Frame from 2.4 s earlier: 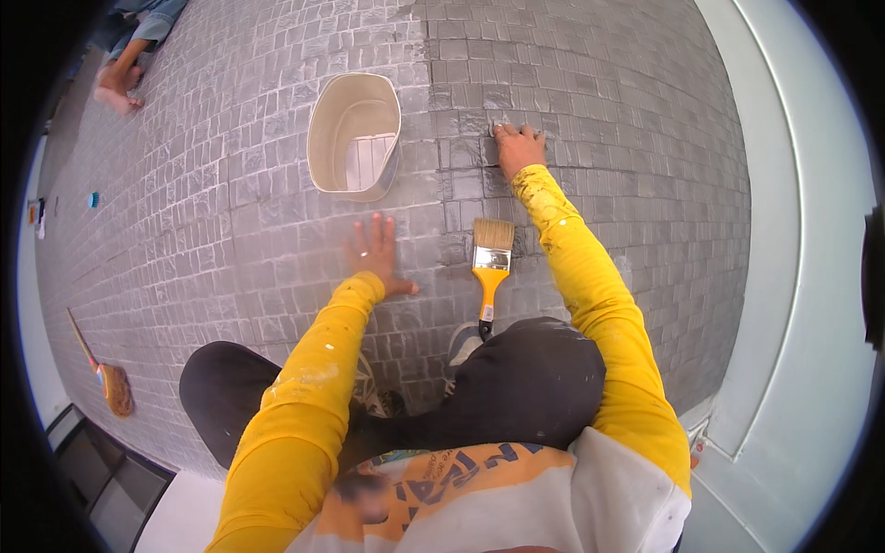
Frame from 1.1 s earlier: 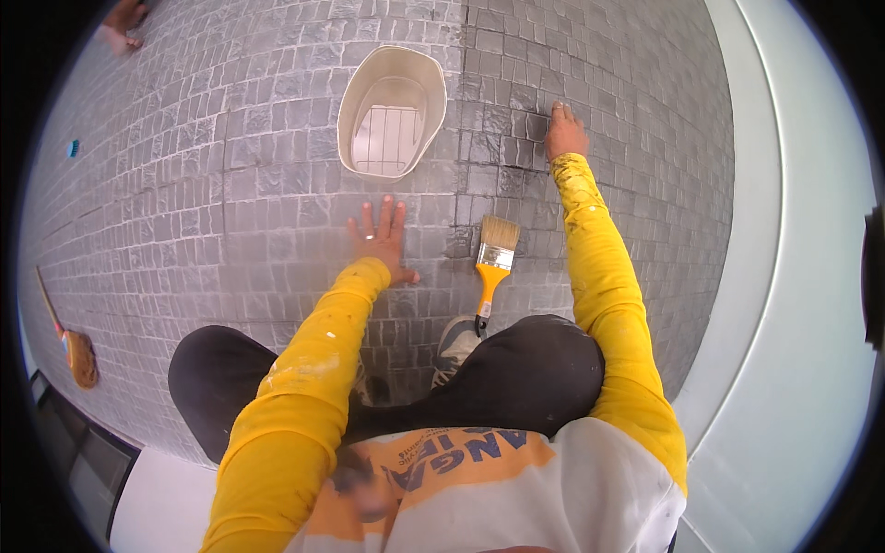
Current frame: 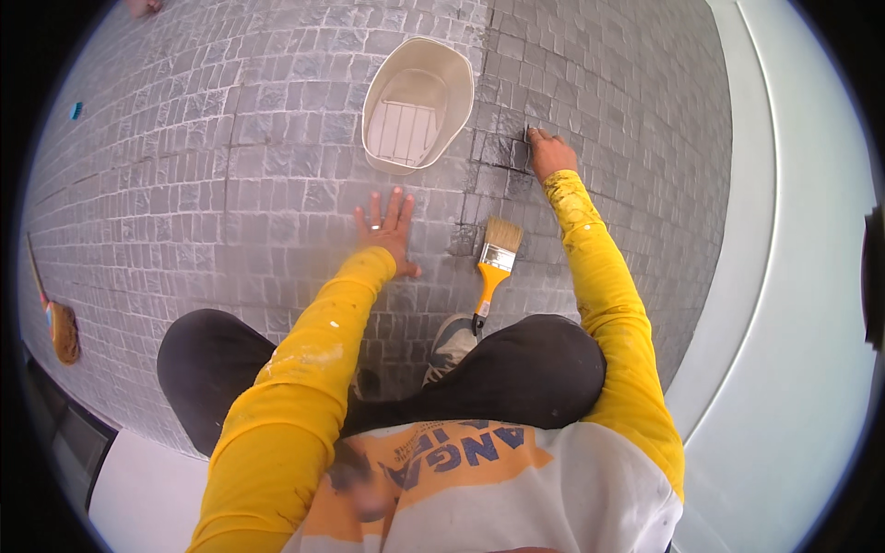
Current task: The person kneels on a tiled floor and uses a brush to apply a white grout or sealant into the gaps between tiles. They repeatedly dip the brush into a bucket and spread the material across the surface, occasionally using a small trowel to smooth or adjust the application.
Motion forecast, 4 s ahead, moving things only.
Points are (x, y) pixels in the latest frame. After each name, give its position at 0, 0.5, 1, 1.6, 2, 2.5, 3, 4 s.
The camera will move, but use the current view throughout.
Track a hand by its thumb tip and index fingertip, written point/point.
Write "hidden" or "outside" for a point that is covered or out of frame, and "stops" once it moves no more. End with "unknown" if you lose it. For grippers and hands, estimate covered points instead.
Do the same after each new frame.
yellow-handled paintbrush: (495, 265) (495, 265) (495, 265) (495, 265) (549, 191) (553, 167) (525, 216) (572, 244)
flat metal scraper: (530, 138) (528, 137) (528, 134) (456, 216) (390, 210) (330, 239) (321, 223) (424, 263)
right hand: (540, 147)/(532, 132) (540, 148)/(531, 132) (540, 145)/(529, 125) (477, 257)/(480, 244) (537, 232)/(550, 212) (555, 188)/(561, 170) (536, 212)/(549, 207) (587, 241)/(591, 243)

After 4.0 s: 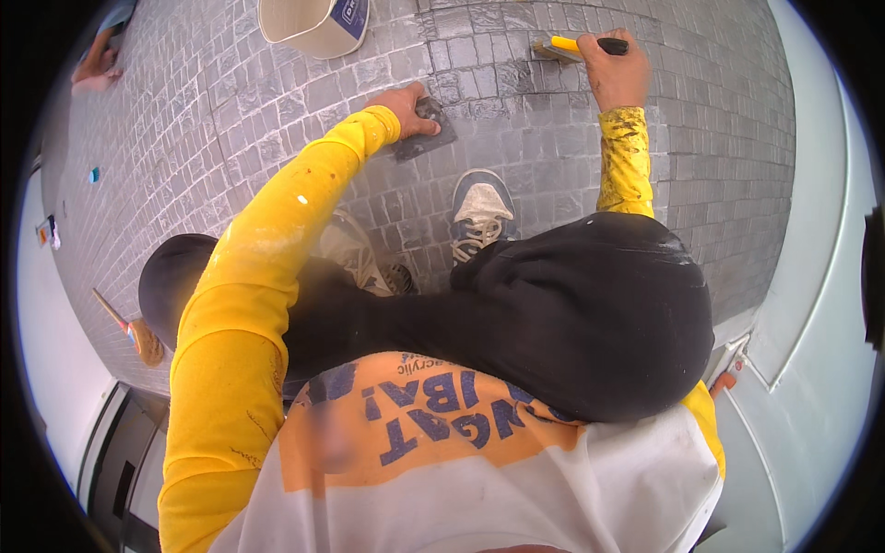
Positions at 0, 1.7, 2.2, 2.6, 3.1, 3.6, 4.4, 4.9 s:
yellow-handled paintbrush: (567, 47) (570, 36) (568, 35) (566, 34) (504, 80) (434, 97) (423, 143) (423, 143)
flat metal scraper: (423, 131) (478, 91) (478, 79) (491, 84) (299, 125) (332, 87) (522, 111) (518, 106)
left hand: (433, 120)/(418, 104) (479, 91)/(481, 72) (477, 83)/(479, 63) (481, 88)/(480, 65) (318, 123)/(327, 107) (334, 73)/(340, 64) (346, 66)/(342, 58) (297, 87)/(291, 76)
right hand: (584, 37)/(597, 45) (586, 30)/(597, 37) (590, 31)/(601, 38) (590, 31)/(600, 38) (550, 59)/(561, 64) (458, 142)/(457, 122) (532, 120)/(524, 98) (528, 123)/(523, 97)

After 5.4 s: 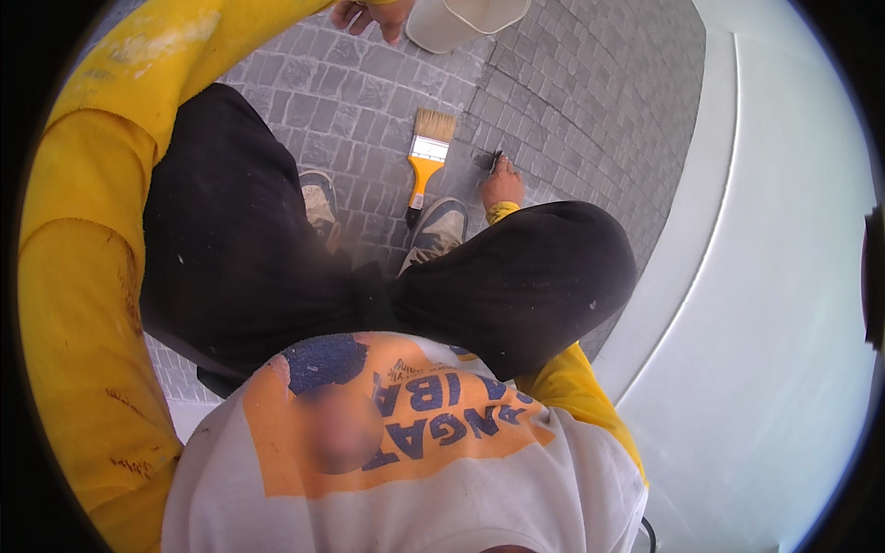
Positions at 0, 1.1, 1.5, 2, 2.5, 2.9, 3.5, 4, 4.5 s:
flat metal scraper: (494, 163) (503, 146) (503, 145) (502, 143) (502, 145) (502, 146) (502, 146) (491, 165) (482, 160)
left hand: (390, 44)/(373, 30) (341, 33)/(327, 26) (337, 33)/(327, 26) (338, 30)/(326, 25) (340, 31)/(327, 25) (342, 31)/(329, 24) (341, 31)/(328, 22) (337, 28)/(324, 18) (342, 32)/(331, 24)
right hand: (493, 176)/(498, 157) (517, 148)/(496, 140) (517, 150)/(496, 142) (516, 149)/(494, 140) (516, 152)/(495, 142) (516, 153)/(494, 144) (513, 151)/(494, 142) (483, 182)/(490, 163) (469, 178)/(481, 160)

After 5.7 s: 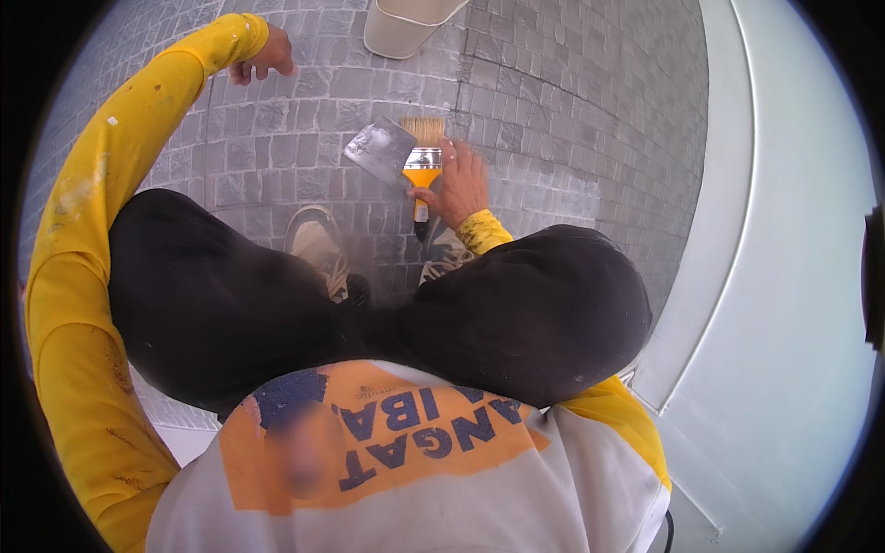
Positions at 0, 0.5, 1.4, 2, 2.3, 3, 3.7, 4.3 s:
yellow-handled paintbrush: (422, 167) (487, 178) (540, 174) (526, 209) stops
flat metal scraper: (382, 149) (359, 147) (359, 147) (357, 138) (428, 190) (448, 180) (509, 145) (504, 145)
left hand: (288, 68)/(280, 60) (295, 66)/(281, 58) (297, 91)/(282, 79) (356, 163)/(318, 130) (379, 175)/(338, 147) (413, 181)/(402, 169) (416, 159)/(412, 90) unknown
right hand: (422, 189)/(435, 148) (502, 212)/(507, 190) (530, 205)/(535, 187) (500, 235)/(521, 223) (474, 197)/(484, 177) (441, 171)/(442, 154) (510, 154)/(503, 145) (510, 148)/(499, 139)

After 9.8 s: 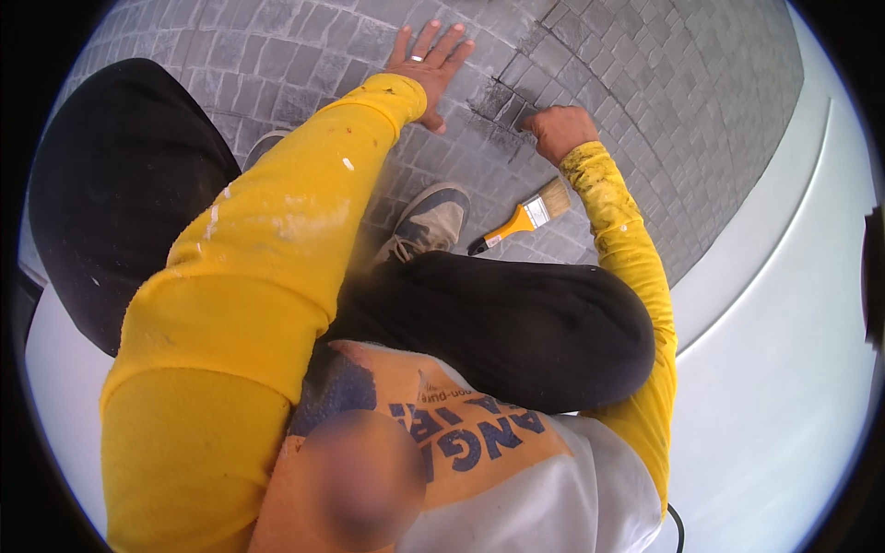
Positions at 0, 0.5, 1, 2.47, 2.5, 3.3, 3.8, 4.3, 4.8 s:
yellow-handled paintbrush: (528, 216) (528, 216) (528, 216) (669, 195) (677, 199) (622, 98) (716, 11) (651, 205) (596, 174)
flat metal scraper: (530, 126) (529, 126) (491, 106) outside outside outside stops
right hand: (543, 134)/(534, 133) (543, 136)/(529, 130) (513, 131)/(542, 123) (643, 181)/(641, 180) (647, 184)/(645, 184) (624, 145)/(625, 123) (709, 41)/(710, 32) (641, 245)/(649, 233) (563, 193)/(569, 187)

